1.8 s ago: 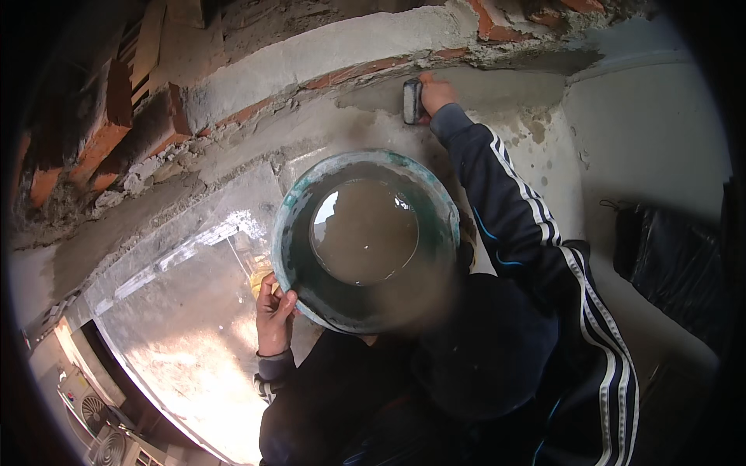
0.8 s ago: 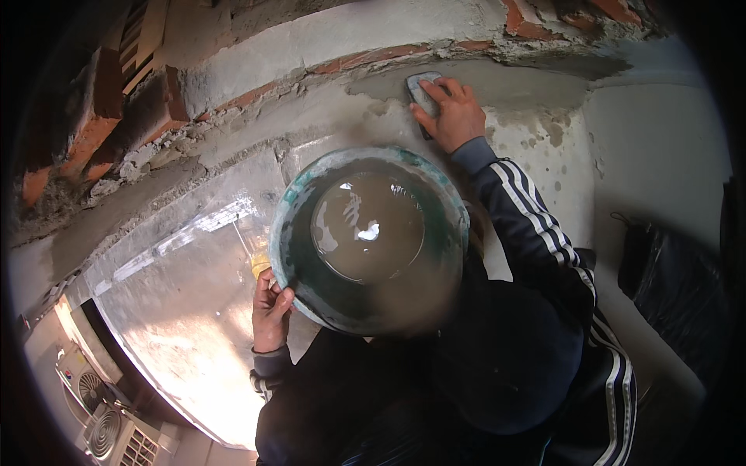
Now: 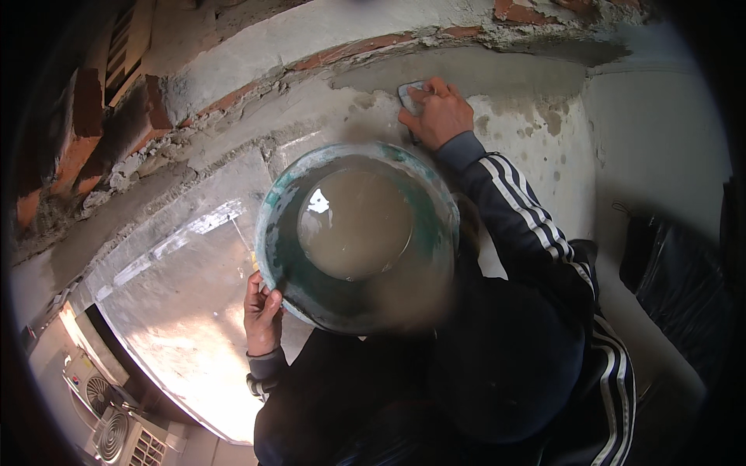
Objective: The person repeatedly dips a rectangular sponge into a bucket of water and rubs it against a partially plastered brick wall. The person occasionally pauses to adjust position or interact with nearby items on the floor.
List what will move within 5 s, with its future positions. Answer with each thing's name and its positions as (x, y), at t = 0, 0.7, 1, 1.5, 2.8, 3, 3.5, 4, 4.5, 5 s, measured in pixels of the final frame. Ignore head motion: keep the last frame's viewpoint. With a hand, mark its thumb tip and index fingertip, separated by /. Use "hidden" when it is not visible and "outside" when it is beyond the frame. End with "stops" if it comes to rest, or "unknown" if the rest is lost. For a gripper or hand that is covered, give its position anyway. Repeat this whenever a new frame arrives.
rectangular grey sponge: (414, 101) (414, 77) (426, 72) (383, 81) (345, 91) (352, 104) (404, 101) (484, 78) (489, 91) (482, 101)
left hand: (276, 290)/(267, 268) (273, 293)/(266, 271) (275, 289)/(265, 267) (277, 290)/(268, 269) (278, 298)/(271, 276) (281, 299)/(270, 275) (273, 301)/(265, 273) stops
right hand: (400, 109)/(409, 89) (405, 90)/(413, 68) (417, 85)/(426, 63) (374, 92)/(384, 70) (335, 106)/(343, 86) (348, 121)/(356, 101) (401, 114)/(406, 93) (474, 86)/(482, 69) (481, 99)/(490, 83) (474, 109)/(482, 93)

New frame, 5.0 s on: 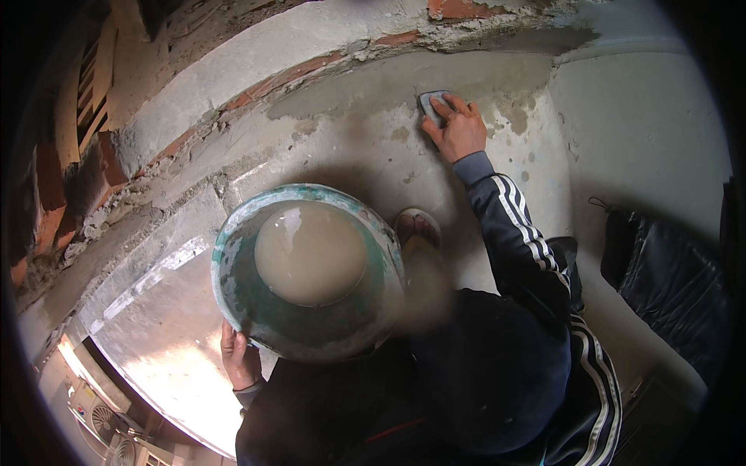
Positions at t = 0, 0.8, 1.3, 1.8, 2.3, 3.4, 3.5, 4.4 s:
rectangular grey sponge: (436, 110) (445, 83) (422, 97) (420, 105) (433, 102) (437, 88) (432, 102) (443, 89)
right hand: (428, 119)/(436, 101) (434, 78)/(464, 86) (421, 87)/(434, 88) (414, 108)/(428, 91) (425, 120)/(432, 96) (425, 103)/(432, 80) (423, 120)/(428, 96) (432, 105)/(442, 81)

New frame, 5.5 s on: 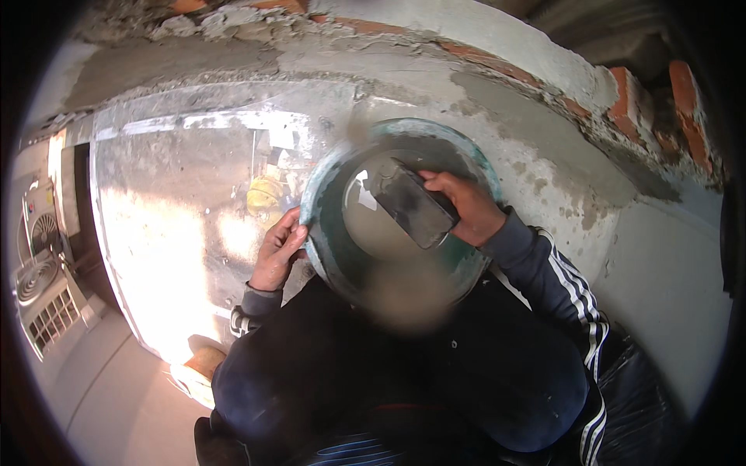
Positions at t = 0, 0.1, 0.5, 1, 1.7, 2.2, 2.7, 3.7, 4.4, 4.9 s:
rectangular grey sponge: (414, 206) (416, 207) (407, 212) (397, 197) (427, 231) (400, 211) (493, 221) (544, 171) (557, 177) (566, 174)
left hand: (303, 227)/(309, 207) (305, 229)/(311, 210) (296, 222)/(282, 190) (355, 229)/(357, 206) (359, 236)/(362, 227) (357, 248)/(365, 252) (333, 224)/(343, 225) (327, 216)/(337, 203) stops
right hand: (432, 195)/(416, 180) (432, 177)/(406, 180) (432, 209)/(423, 178) (418, 180)/(415, 172) (425, 203)/(438, 207) (401, 202)/(406, 184) (527, 217)/(490, 187) (556, 160)/(560, 166) (562, 173)/(568, 173) (556, 177)/(568, 168)

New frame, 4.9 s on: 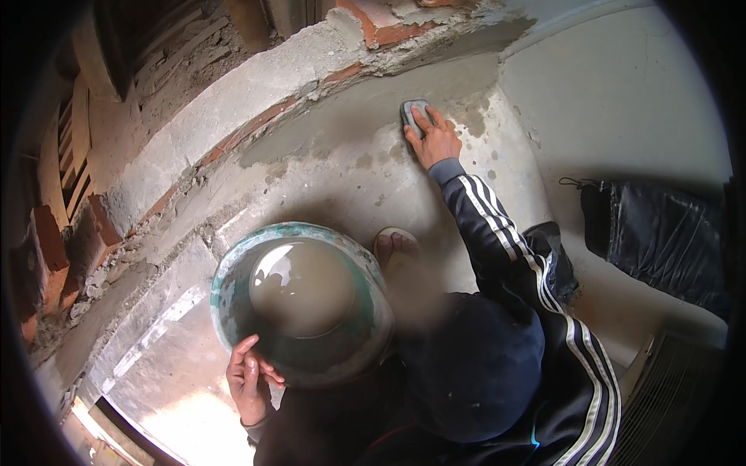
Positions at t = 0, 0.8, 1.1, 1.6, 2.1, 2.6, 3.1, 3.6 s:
rectangular grey sponge: (416, 118) (410, 116) (440, 108) (430, 105) (433, 139) (287, 296) (271, 310) (296, 308)
left hand: (249, 357)/(253, 337) (249, 353)/(253, 334) (249, 356)/(255, 336) (250, 359)/(254, 338) (257, 360)/(259, 339) (296, 342)/(292, 313) (281, 333)/(275, 315) (294, 324)/(290, 304)
right hand: (409, 130)/(414, 110) (406, 118)/(417, 109) (442, 92)/(444, 90) (424, 108)/(430, 93) (455, 128)/(425, 116) (302, 263)/(279, 253) (329, 266)/(316, 262) (312, 295)/(278, 301)

